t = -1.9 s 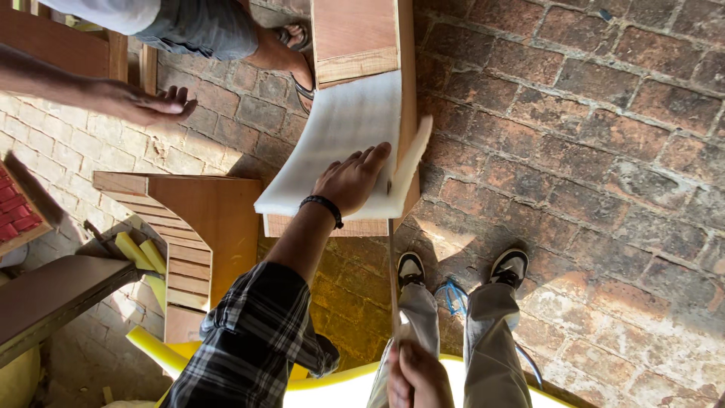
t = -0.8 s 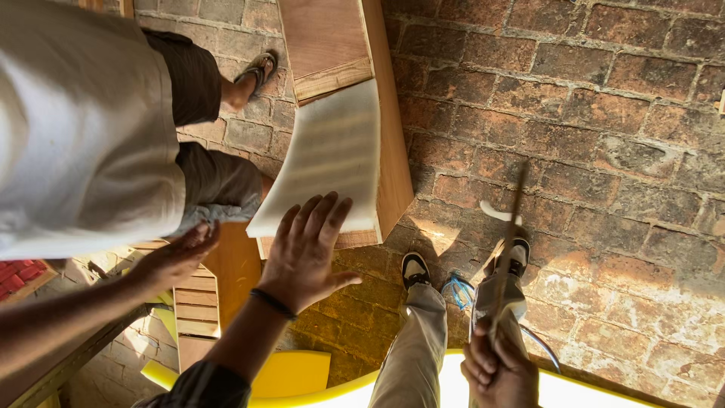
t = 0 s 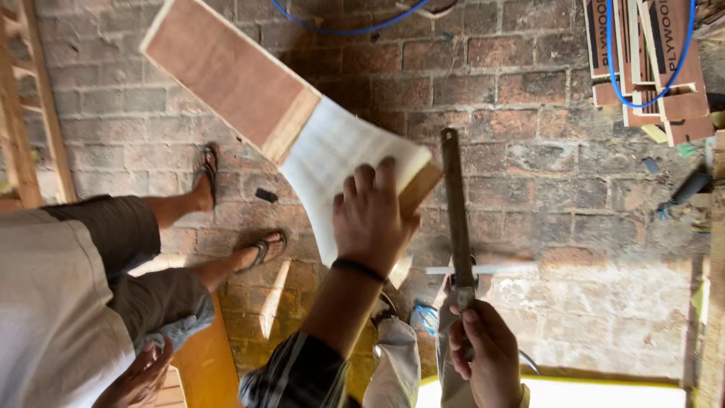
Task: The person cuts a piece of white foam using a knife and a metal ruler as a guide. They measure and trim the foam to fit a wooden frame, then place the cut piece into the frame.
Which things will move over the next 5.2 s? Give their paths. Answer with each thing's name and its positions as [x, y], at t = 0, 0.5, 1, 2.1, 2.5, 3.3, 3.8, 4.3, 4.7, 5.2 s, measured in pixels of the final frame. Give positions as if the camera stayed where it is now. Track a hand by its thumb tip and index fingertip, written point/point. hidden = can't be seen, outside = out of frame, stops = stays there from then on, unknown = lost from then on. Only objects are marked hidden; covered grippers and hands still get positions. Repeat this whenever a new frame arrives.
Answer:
plywood frame with white foam padding: [297, 130] [296, 127] [284, 136] [275, 144] [269, 146] [280, 136] [291, 134] [309, 167] [323, 187] [307, 188]
long metal blade knife: [457, 221] [419, 172] [391, 282] [351, 255] [392, 346] [508, 272] [544, 226] [524, 242] [499, 243] [431, 197]
short white foam strip: hidden hidden hidden [331, 172] [395, 277] [510, 157] stops
left hand: [416, 218]/[388, 164] [361, 195]/[374, 168] [337, 182]/[353, 163] [257, 186]/[300, 166] [335, 273]/[304, 228] [374, 255]/[320, 205] [420, 180]/[385, 145] [385, 317]/[374, 269] [299, 348]/[311, 331] [320, 319]/[302, 296]
right hand: [469, 314]/[452, 309] [432, 269]/[426, 259] [397, 354]/[395, 345] [354, 343]/[351, 338] [421, 388]/[417, 390] [531, 339]/[523, 340] [564, 297]/[554, 296] [554, 309]/[543, 311] [520, 307]/[514, 303] [454, 265]/[449, 259]

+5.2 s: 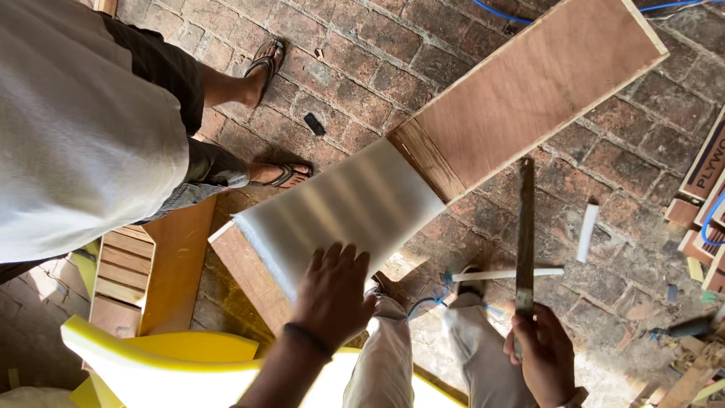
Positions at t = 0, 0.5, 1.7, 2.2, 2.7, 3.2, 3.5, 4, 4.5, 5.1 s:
plywood frame with white foam padding: [421, 168] [432, 164] [455, 210] [448, 200] [441, 190] [424, 172] [425, 176] [428, 177] [419, 174] [422, 174]
long metal blade knife: [526, 240] [489, 88] [441, 214] [422, 206] [412, 190] [394, 165] [396, 167] [415, 194] [399, 173] [428, 209]
left hand: [368, 303]/[357, 269] [376, 194]/[323, 153] [448, 246]/[426, 219] [442, 236]/[419, 207] [419, 213]/[399, 184] [413, 197]/[389, 161] [418, 209]/[391, 172] [407, 200]/[382, 158] [408, 200]/[385, 159] [410, 205]/[387, 165]
right hand: [516, 317]/[509, 306] [511, 158]/[509, 154] [492, 259]/[485, 241] [456, 251]/[448, 225] [442, 234]/[433, 209] [439, 220]/[431, 200] [437, 226]/[431, 203] [430, 225]/[428, 195] [435, 227]/[432, 202] [468, 272]/[467, 249]

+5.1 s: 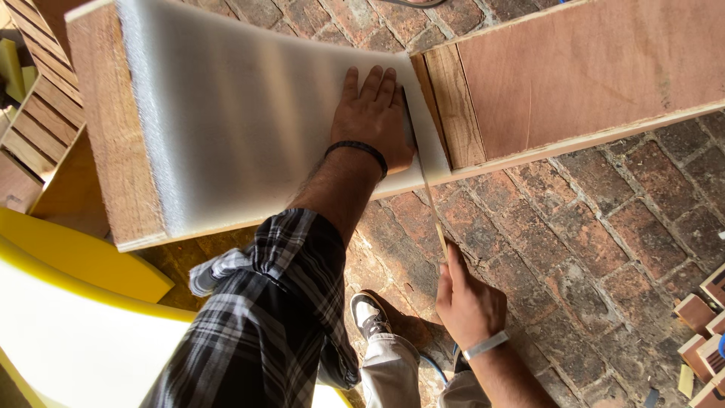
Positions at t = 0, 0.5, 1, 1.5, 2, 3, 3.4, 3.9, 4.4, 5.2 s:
plywood frame with white foam padding: [436, 111] [443, 105] [444, 103] [437, 98] [442, 100] [452, 89] [464, 96] [449, 103] [434, 111] [472, 96]
long metal blade knife: [424, 176] [468, 308] [407, 96] [416, 155] [492, 262] [484, 104] [516, 119] [490, 90] [674, 97] outside
tapered white foam strip: hidden hidden hidden [423, 124] [423, 124] [427, 125] [432, 129] [426, 131] [507, 147] [643, 343]
left hand: [404, 148]/[395, 83] [407, 147]/[388, 81] [404, 131]/[391, 88] [395, 125]/[391, 77] [394, 128]/[389, 82] [401, 140]/[396, 95] [405, 139]/[398, 94] [404, 140]/[397, 93] [403, 139]/[397, 97] [425, 192]/[429, 155]
right hand: [444, 274]/[453, 243] [485, 367]/[496, 344] [430, 188]/[439, 149] [432, 242]/[440, 212] [502, 315]/[514, 294] [449, 177]/[452, 194] [490, 196]/[490, 213] [446, 176]/[459, 197] [546, 188]/[558, 202] [649, 365]/[657, 366]

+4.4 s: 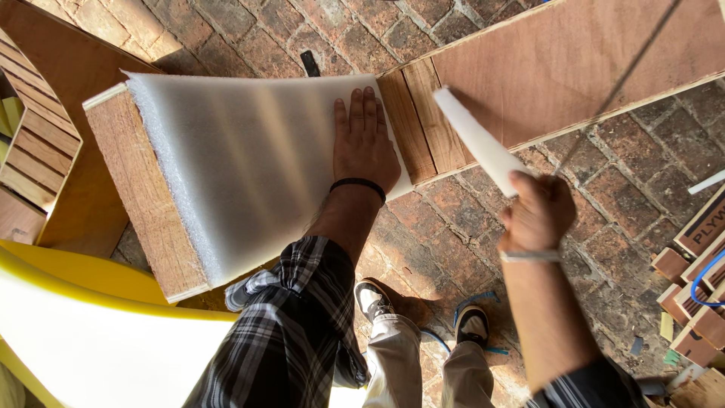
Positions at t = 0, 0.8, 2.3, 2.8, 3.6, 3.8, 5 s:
plywood frame with white foam padding: [408, 127] [435, 119] hidden hidden hidden hidden hidden
long metal blade knife: [617, 88] [693, 264] outside hidden outside outside outside
tapered white foam strip: [480, 142] [617, 301] [700, 126] stops
small blue tape measure: hidden hidden outside outside outside outside [442, 347]
left hand: [387, 143]/[377, 105] [412, 189]/[412, 154] outside outside outside outside [442, 306]/[422, 256]
right hand: [518, 176]/[530, 187] [625, 320]/[633, 319] outside outside outside outside outside/[653, 288]

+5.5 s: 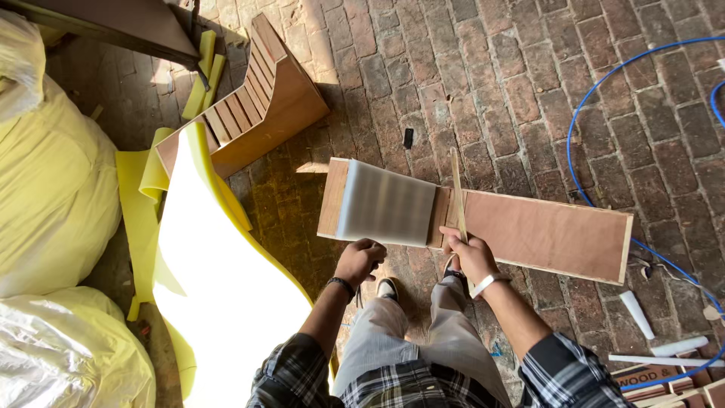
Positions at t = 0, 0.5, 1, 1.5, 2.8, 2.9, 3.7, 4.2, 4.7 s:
plywood frame with white foam padding: [459, 220] [453, 215] [449, 208] [452, 211] [444, 208] stops
long metal blade knife: [459, 198] [366, 134] [376, 138] [433, 188] [420, 182] [420, 188] [450, 263] [443, 256] [382, 217]
small blue tape measure: [372, 261] [296, 201] [313, 200] hidden [375, 177] [371, 187] [427, 179] [430, 183] [430, 185]
left hand: [381, 251]/[384, 251] [303, 189]/[312, 194] [316, 196]/[322, 200] [320, 186]/[316, 186] [378, 205]/[392, 178] [369, 205]/[387, 178] [424, 167]/[425, 170] [429, 174]/[426, 179] [431, 176]/[428, 179]
right hand: [453, 239]/[441, 233] [358, 169]/[361, 160] [354, 164]/[355, 155] [415, 209]/[407, 204] [379, 207]/[379, 206] [374, 205]/[373, 208] [418, 251]/[413, 253] [413, 243]/[407, 256] [379, 213]/[392, 220]

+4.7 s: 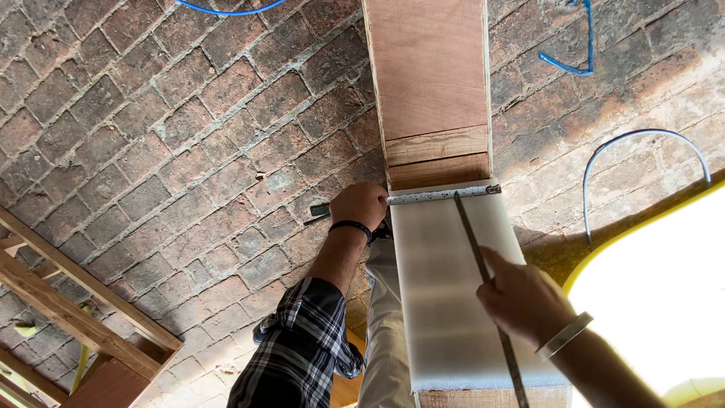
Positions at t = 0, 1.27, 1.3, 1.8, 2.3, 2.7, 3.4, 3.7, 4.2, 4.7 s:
long metal blade knife: [485, 272] [461, 262] [464, 265] [543, 241] [543, 248] [517, 369] [491, 367] [489, 365] [489, 371] [515, 223]
small blue tape measure: [399, 199] [396, 201] [399, 203] [411, 290] [411, 307] [413, 310] [412, 311] [413, 311] [415, 321] [412, 257]
left hand: [381, 195]/[385, 197] [384, 201]/[386, 201] [385, 202]/[387, 202] [387, 295]/[391, 293] [393, 312]/[393, 309] [393, 313]/[395, 308] [395, 311]/[396, 307] [394, 311]/[396, 307] [394, 312]/[398, 307] [393, 251]/[397, 251]
right hand: [482, 282]/[480, 249] [464, 273]/[466, 269] [464, 274]/[467, 269] [547, 284]/[550, 276] [538, 294]/[541, 293] [510, 406]/[513, 335] [502, 401]/[508, 390] [510, 405]/[511, 404] [505, 406]/[503, 399] [534, 270]/[533, 251]

